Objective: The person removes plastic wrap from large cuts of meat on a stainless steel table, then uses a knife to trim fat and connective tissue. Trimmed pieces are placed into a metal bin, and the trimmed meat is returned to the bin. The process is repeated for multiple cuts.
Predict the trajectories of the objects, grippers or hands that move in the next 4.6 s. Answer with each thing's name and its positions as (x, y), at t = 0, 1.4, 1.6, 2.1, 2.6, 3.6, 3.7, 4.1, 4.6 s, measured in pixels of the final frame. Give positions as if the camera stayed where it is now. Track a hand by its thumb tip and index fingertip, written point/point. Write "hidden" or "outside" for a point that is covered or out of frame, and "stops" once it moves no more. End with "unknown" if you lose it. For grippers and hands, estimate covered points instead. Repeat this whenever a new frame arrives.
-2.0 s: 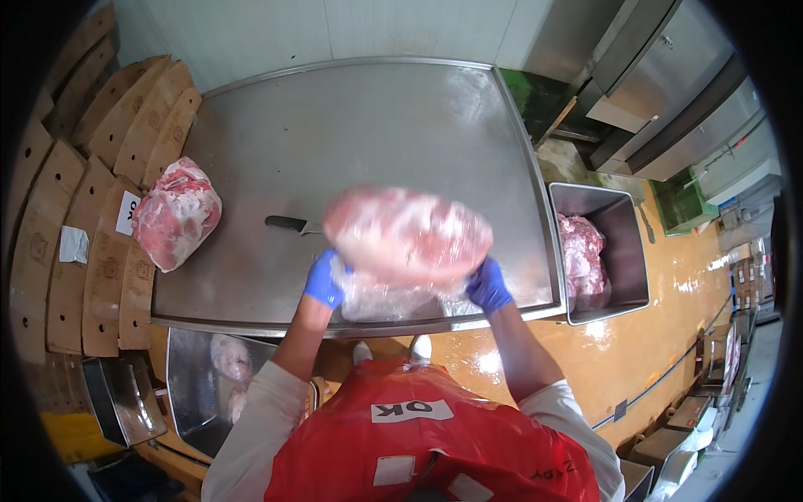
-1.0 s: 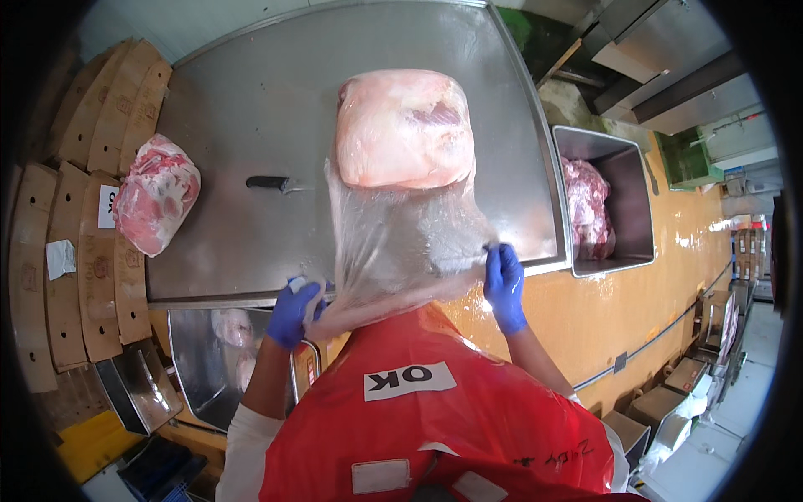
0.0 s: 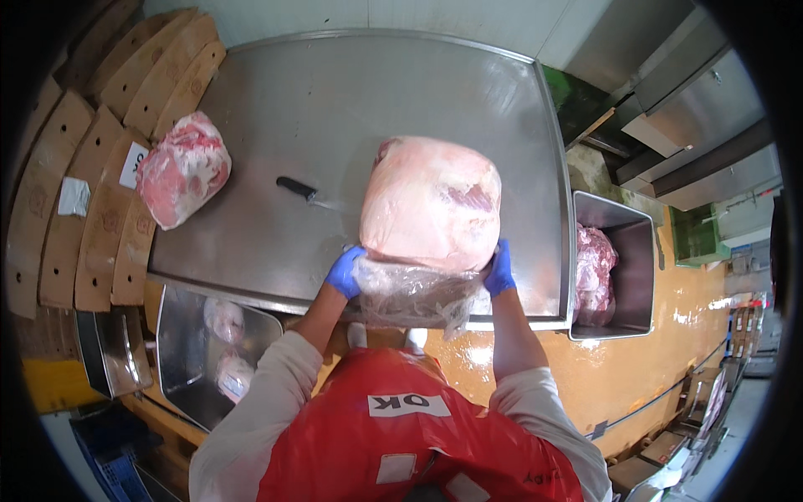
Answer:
large cut of raw pork: (430, 205) (460, 150) (456, 168) (446, 185) (453, 186) (447, 191) (449, 194) (448, 190) (434, 220)
clear plastic wrap: (415, 291) (393, 241) (393, 236) (349, 257) (362, 251) (359, 248) (363, 248) (395, 277) (391, 295)
left hand: (363, 251)/(373, 253) (335, 314)/(338, 305) (372, 282)/(372, 265) (289, 271)/(285, 268) (291, 251)/(297, 242) (398, 259)/(386, 234) (418, 264)/(404, 240) (417, 257)/(419, 258) (381, 291)/(388, 290)
right hand: (497, 237)/(479, 230) (359, 296)/(376, 293) (358, 270)/(367, 263) (497, 197)/(503, 182) (531, 292)/(531, 295) (455, 267)/(487, 226) (452, 266)/(487, 223) (458, 264)/(490, 221) (446, 301)/(480, 260)

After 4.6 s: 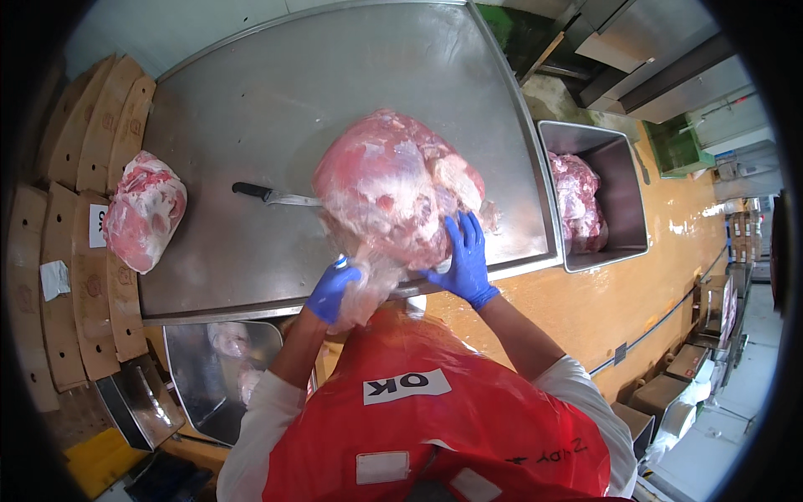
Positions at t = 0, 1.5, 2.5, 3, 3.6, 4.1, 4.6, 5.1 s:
large cut of raw pork: (397, 186) (436, 121) (429, 213) (431, 197) (403, 190) (407, 192) (424, 218) (397, 233)
clear plastic wrap: (370, 272) (354, 245) (342, 273) (207, 256) (243, 319) (275, 313) (314, 276) (319, 276)
left hand: (358, 271)/(365, 269) (302, 340)/(301, 318) (323, 237)/(319, 212) (140, 245)/(132, 213) (166, 322)/(167, 292) (235, 326)/(231, 303) (296, 287)/(293, 267) (303, 281)/(301, 260)
right hand: (426, 266)/(450, 217) (402, 171)/(393, 172) (253, 263)/(267, 257) (420, 239)/(421, 190) (378, 235)/(380, 204) (310, 160)/(321, 163) (365, 165)/(356, 172) (372, 187)/(361, 192)

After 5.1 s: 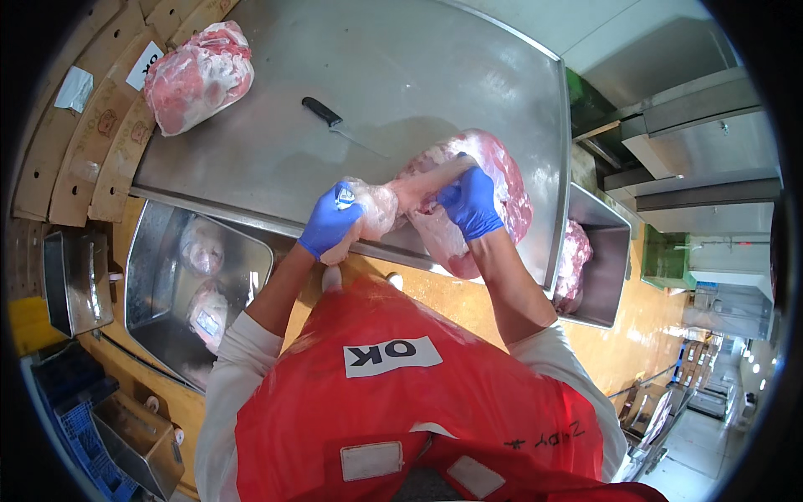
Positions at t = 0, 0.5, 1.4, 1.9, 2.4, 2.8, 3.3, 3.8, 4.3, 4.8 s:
large cut of raw pork: (468, 201) (464, 197) (470, 190) (465, 187) stops
clear plastic wrap: (376, 207) (385, 201) (395, 199) (391, 203) (383, 212) (373, 206) (379, 215) (381, 206) (386, 209) (385, 213)
black-handled knife: (340, 125) (340, 125) (340, 125) (340, 125) (340, 125) (340, 125) (328, 116) (399, 87) (527, 256) (513, 282)
left hand: (359, 205)/(362, 186) (381, 217)/(377, 196) (403, 169)/(400, 168) (383, 155)/(400, 162) (393, 173)/(397, 175) (428, 230)/(424, 214) (417, 240)/(423, 234) (403, 227)/(403, 214) (410, 157)/(409, 145) (394, 162)/(397, 163)
right hand: (461, 155)/(450, 155) (425, 178)/(415, 182) (443, 212)/(458, 183) (454, 217)/(462, 196) (454, 210)/(461, 192) (432, 161)/(435, 153) (333, 125)/(339, 112) (402, 91)/(407, 82) (558, 272)/(556, 260) (538, 309)/(539, 294)

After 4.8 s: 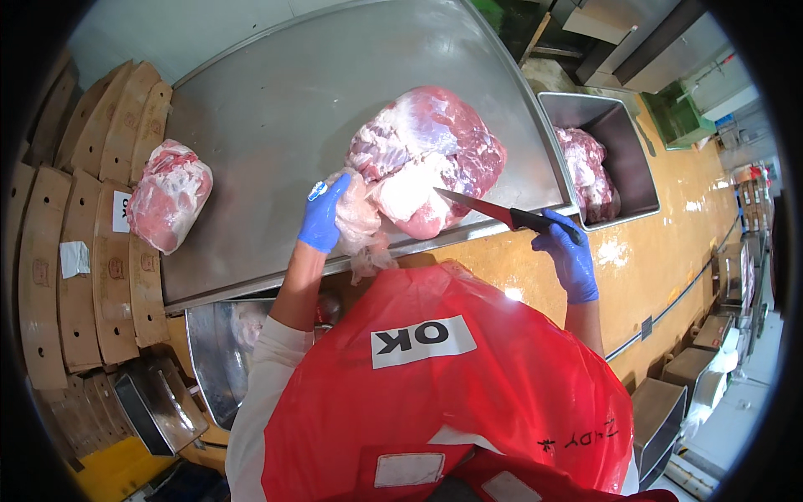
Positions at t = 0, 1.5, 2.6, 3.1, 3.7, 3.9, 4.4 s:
large cut of raw pork: (427, 159) (427, 159) (444, 159) (452, 164) (458, 161) (459, 161) (447, 153)
clear plastic wrap: (360, 220) (340, 242) (388, 165) (391, 161) (399, 168) stops
black-handled knife: (508, 216) (465, 207) (475, 209) (465, 190) (450, 173) (443, 176) (464, 206)
left hand: (341, 174)/(345, 173) (358, 189)/(352, 189) (431, 125)/(428, 106) (426, 129)/(422, 117) (428, 135)/(417, 125) (426, 140)/(414, 130) (422, 131)/(409, 121)
right hand: (551, 230)/(545, 214) (506, 221)/(499, 206) (512, 235)/(502, 217) (502, 224)/(493, 201) (490, 203)/(481, 187) (479, 203)/(467, 185) (486, 237)/(476, 215)

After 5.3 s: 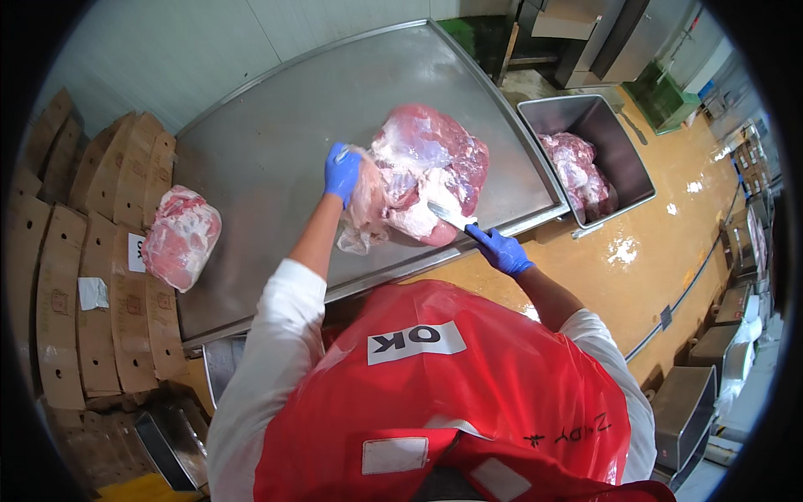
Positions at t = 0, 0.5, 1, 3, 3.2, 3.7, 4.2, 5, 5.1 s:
large cut of raw pork: (428, 169) (428, 169) (428, 169) (417, 166) (403, 170) (401, 168) (409, 155) (421, 159) (427, 155)
clear plastic wrap: (364, 201) (384, 225) (392, 253) (413, 248) (412, 253) (394, 257) (392, 250) (406, 247) (416, 246)
black-handled knife: (462, 223) (459, 224) (470, 215) (475, 191) (429, 190) (468, 203) (442, 216) (473, 211) (475, 208)
left hand: (362, 153)/(358, 150) (354, 167)/(355, 167) (386, 218)/(376, 205) (404, 217)/(401, 216) (407, 223)/(404, 219) (393, 228)/(393, 222) (383, 225)/(384, 227) (412, 221)/(415, 211) (430, 218)/(428, 206)
right hand: (480, 249)/(471, 227) (472, 250)/(464, 229) (493, 237)/(480, 216) (506, 202)/(501, 196) (457, 193)/(459, 188) (493, 216)/(478, 200) (461, 234)/(453, 213) (496, 237)/(492, 213) (496, 232)/(494, 210)

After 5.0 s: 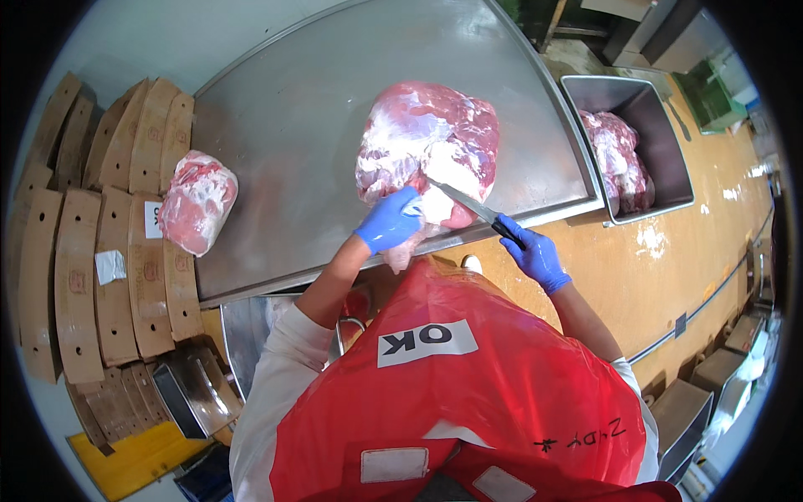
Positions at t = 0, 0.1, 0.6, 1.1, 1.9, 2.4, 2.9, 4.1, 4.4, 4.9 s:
large cut of raw pork: (428, 151) (434, 148) (478, 127) (468, 121) (412, 171) (429, 168) (449, 169) (449, 174) (457, 173) (447, 179)
clear plastic wrap: (405, 246) (415, 248) (469, 207) (442, 213) (377, 247) (373, 240) (348, 195) (350, 193) (353, 191) (345, 181)
black-handled knife: (483, 212) (484, 209) (546, 234) (557, 205) (479, 133) (518, 168) (505, 124) (510, 161) (505, 164) (502, 169)
left hand: (414, 219)/(418, 207) (432, 219)/(432, 204) (482, 166)/(486, 155) (411, 200)/(410, 196) (377, 184)/(364, 177) (376, 147)/(370, 141) (408, 130)/(400, 120) (417, 140)/(411, 131) (416, 140)/(410, 131) (402, 123)/(397, 119)
right hand: (504, 243)/(504, 217) (504, 240)/(505, 214) (550, 265)/(559, 246) (560, 237)/(572, 215) (506, 153)/(499, 132) (546, 192)/(539, 171) (539, 139)/(527, 120) (527, 194)/(517, 164) (514, 197)/(515, 168) (521, 210)/(514, 177)

